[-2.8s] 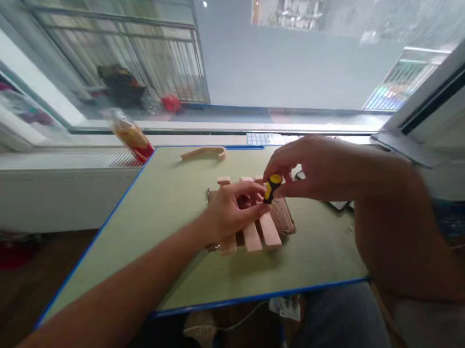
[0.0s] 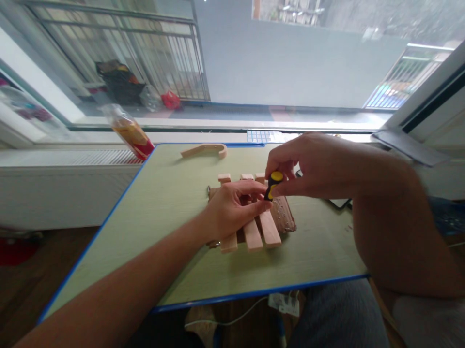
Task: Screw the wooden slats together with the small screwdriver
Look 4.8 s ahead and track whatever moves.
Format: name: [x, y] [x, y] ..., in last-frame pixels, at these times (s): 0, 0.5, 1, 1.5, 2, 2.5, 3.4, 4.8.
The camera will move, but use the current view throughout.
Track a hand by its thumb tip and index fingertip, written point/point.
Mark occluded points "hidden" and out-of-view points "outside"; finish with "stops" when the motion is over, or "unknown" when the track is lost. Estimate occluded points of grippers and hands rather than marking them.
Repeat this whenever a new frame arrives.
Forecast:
small yellow and black screwdriver: [272, 187] [272, 187] [293, 170] [295, 200] [294, 192] [296, 195] [296, 195] hidden
curved wooden slat: [205, 149] [205, 149] [205, 149] [205, 149] [205, 144] [245, 128] [277, 198] [278, 215]
left hand: [273, 205]/[276, 197] [272, 206]/[271, 201] [268, 215]/[266, 206] [265, 229]/[264, 220] [194, 151]/[191, 145] [230, 138]/[226, 144] [220, 183]/[217, 169] [198, 179]/[205, 179]
right hand: [279, 188]/[283, 187] [271, 189]/[283, 184] [297, 170]/[305, 160] [300, 211]/[303, 208] [300, 197]/[307, 197] [281, 149]/[290, 132] [271, 171]/[265, 170] [273, 181]/[267, 172]

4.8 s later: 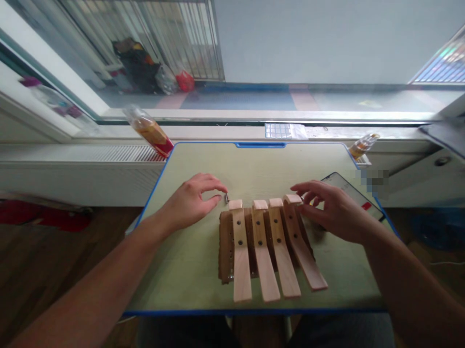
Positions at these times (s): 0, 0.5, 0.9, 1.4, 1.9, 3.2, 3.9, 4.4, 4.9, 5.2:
small yellow and black screwdriver: hidden [315, 213] [322, 213] [323, 218] [324, 223] hidden [329, 201] [341, 211] [327, 210] [316, 211]
curved wooden slat: [301, 242] [308, 249] stops
small metal screw: [226, 198] [231, 188] [237, 178] [317, 220] [301, 220] [291, 219] [301, 229] stops
left hand: [218, 197]/[225, 195] [228, 202]/[229, 204] [237, 182]/[236, 180] [323, 227]/[317, 221] [303, 240]/[289, 223] [295, 239]/[281, 224] [307, 237]/[298, 230] [306, 232]/[302, 225] unknown
right hand: [298, 206]/[291, 193] [326, 227]/[320, 213] [326, 223]/[320, 215] [321, 226]/[316, 221] [311, 221]/[307, 222] [297, 227]/[296, 227] [344, 222]/[339, 213] [361, 233]/[357, 224] [350, 233]/[340, 222] [334, 231]/[326, 226]

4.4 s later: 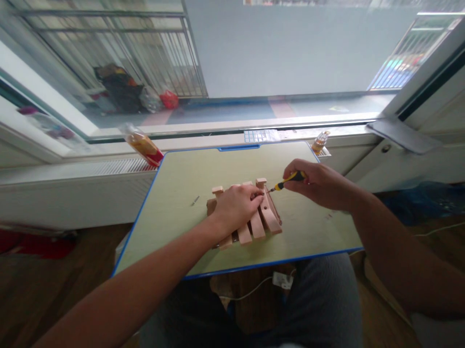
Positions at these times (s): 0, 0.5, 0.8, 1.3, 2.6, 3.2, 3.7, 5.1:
small yellow and black screwdriver: [286, 181] [277, 182] [268, 182] [267, 181] [268, 175] stops
right hand: [286, 185]/[288, 182] [281, 186]/[278, 183] [269, 185]/[268, 185] [262, 184]/[267, 182] [264, 182]/[271, 176] [268, 184]/[272, 176] [264, 182]/[271, 176] [269, 180]/[268, 175]

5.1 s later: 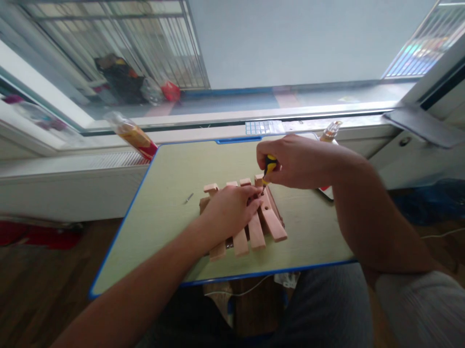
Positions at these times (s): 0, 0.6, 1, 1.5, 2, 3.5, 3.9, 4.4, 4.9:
left hand: [261, 198]/[263, 192] [256, 179]/[256, 169] [266, 184]/[272, 176] [265, 181]/[271, 178] [266, 184]/[272, 180] [267, 184]/[271, 179] [266, 184]/[272, 178] [267, 181]/[270, 178] [267, 179]/[268, 176]
right hand: [269, 177]/[267, 171] [274, 177]/[268, 167] [265, 171]/[269, 166] [264, 173]/[271, 163] [272, 161]/[273, 161] [266, 164]/[265, 164] [262, 162]/[263, 162] [260, 160]/[269, 160] [253, 162]/[280, 159]

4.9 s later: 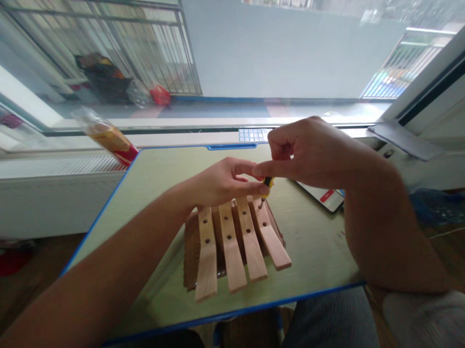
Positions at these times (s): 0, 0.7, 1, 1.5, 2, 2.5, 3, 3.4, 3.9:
right hand: [257, 172]/[289, 169] [280, 172]/[275, 174] [271, 176]/[281, 173] [261, 174]/[286, 172] [281, 176]/[267, 175] [274, 176]/[276, 175] [263, 174]/[295, 172] [263, 178]/[288, 174] [278, 179]/[268, 179]

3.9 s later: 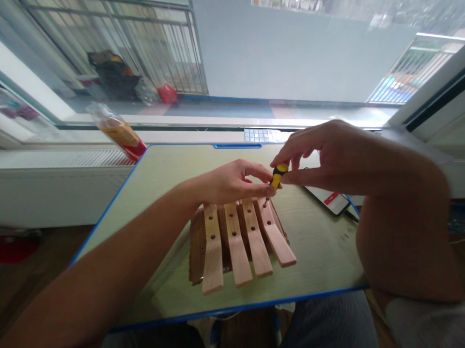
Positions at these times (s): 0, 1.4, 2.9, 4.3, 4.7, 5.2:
right hand: [288, 177]/[278, 177] [275, 181]/[293, 175] [272, 176]/[294, 174] [262, 174]/[297, 175] [283, 184]/[275, 178] [274, 173]/[303, 177]

